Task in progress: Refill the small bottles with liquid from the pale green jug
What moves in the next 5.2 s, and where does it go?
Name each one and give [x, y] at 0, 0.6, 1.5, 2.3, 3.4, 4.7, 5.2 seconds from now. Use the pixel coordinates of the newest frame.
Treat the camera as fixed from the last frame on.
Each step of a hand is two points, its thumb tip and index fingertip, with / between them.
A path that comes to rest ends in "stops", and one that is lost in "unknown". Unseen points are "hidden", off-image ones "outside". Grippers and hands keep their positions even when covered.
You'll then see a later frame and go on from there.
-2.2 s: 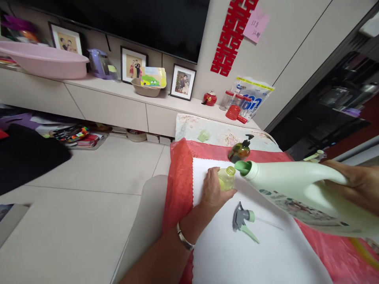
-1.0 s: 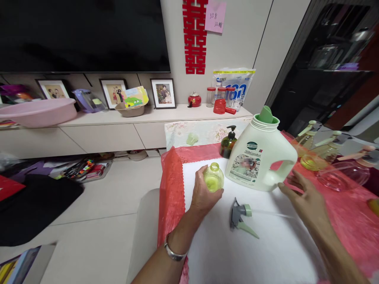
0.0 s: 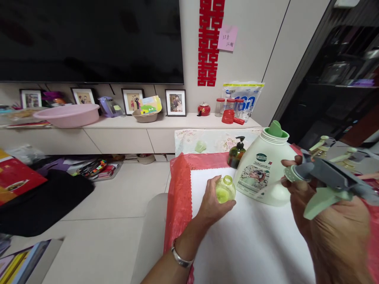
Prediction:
grey and green trigger spray head: [326, 180] [244, 165] [234, 180] [228, 178] [225, 174] [231, 172] [231, 172]
left hand: [232, 202]/[221, 177] [232, 203]/[222, 176] [235, 200]/[222, 173] [228, 193]/[227, 178] stops
right hand: [289, 181]/[298, 161] [234, 172]/[237, 158] [229, 184]/[228, 173] stops

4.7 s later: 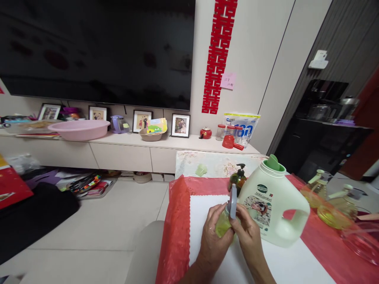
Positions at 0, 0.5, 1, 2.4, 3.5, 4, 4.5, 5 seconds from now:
small clear yellow bottle: [223, 223] [223, 224] [223, 225] [224, 223] [226, 227] [227, 229] [229, 230] [240, 241]
grey and green trigger spray head: [233, 202] [233, 201] [234, 204] [232, 203] [233, 203] [235, 207] [235, 205] [247, 202]
right hand: [231, 215]/[229, 206] [230, 215]/[230, 205] [228, 214]/[228, 208] [224, 213]/[229, 212] [227, 214]/[224, 211] [226, 217]/[226, 216] [227, 214]/[228, 217] [262, 246]/[252, 223]

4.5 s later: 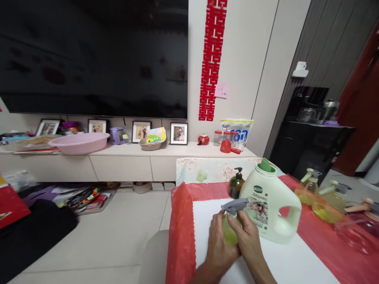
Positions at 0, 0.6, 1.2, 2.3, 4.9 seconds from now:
small clear yellow bottle: [231, 230] [246, 236] [279, 258] outside hidden
grey and green trigger spray head: [235, 206] [251, 202] [302, 221] outside hidden
left hand: [240, 237]/[226, 211] [249, 252]/[240, 215] [249, 255]/[244, 217] [252, 252]/[255, 239] [244, 189]/[231, 175]
right hand: [228, 214]/[229, 218] [260, 240]/[251, 221] outside/[249, 231] [373, 253]/outside unknown

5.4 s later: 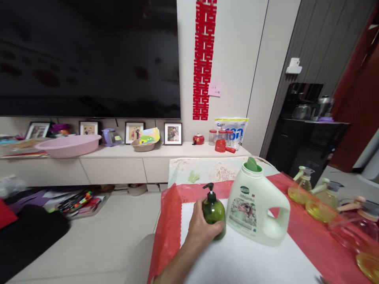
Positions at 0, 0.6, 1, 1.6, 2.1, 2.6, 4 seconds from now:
dark green round bottle: [214, 216] [217, 242] [220, 252] stops
black pump head: [210, 192] [217, 223] [220, 231] [215, 231] [219, 233] [222, 234] [223, 235]
left hand: [220, 223]/[210, 200] [226, 259]/[211, 222] [227, 253]/[217, 228] [221, 248]/[216, 230] [222, 246]/[217, 230] [226, 250]/[218, 230] [222, 247]/[220, 232]

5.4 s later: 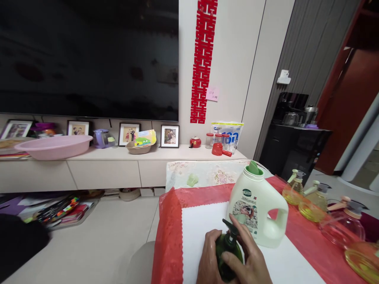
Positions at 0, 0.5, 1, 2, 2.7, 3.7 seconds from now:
dark green round bottle: [229, 256] [228, 257] [228, 256] [228, 257] [223, 250] [225, 251]
black pump head: [231, 232] [232, 235] [234, 235] [240, 228] [243, 233] hidden
left hand: [234, 263]/[224, 234] [239, 262]/[226, 233] [235, 260]/[225, 234] [238, 279]/[225, 234] [231, 265]/[217, 230] [232, 268]/[219, 230]
right hand: [227, 248]/[230, 217] [231, 248]/[229, 219] [230, 247]/[229, 218] [238, 238]/[241, 212] [244, 239]/[240, 224] [277, 218]/[279, 208]

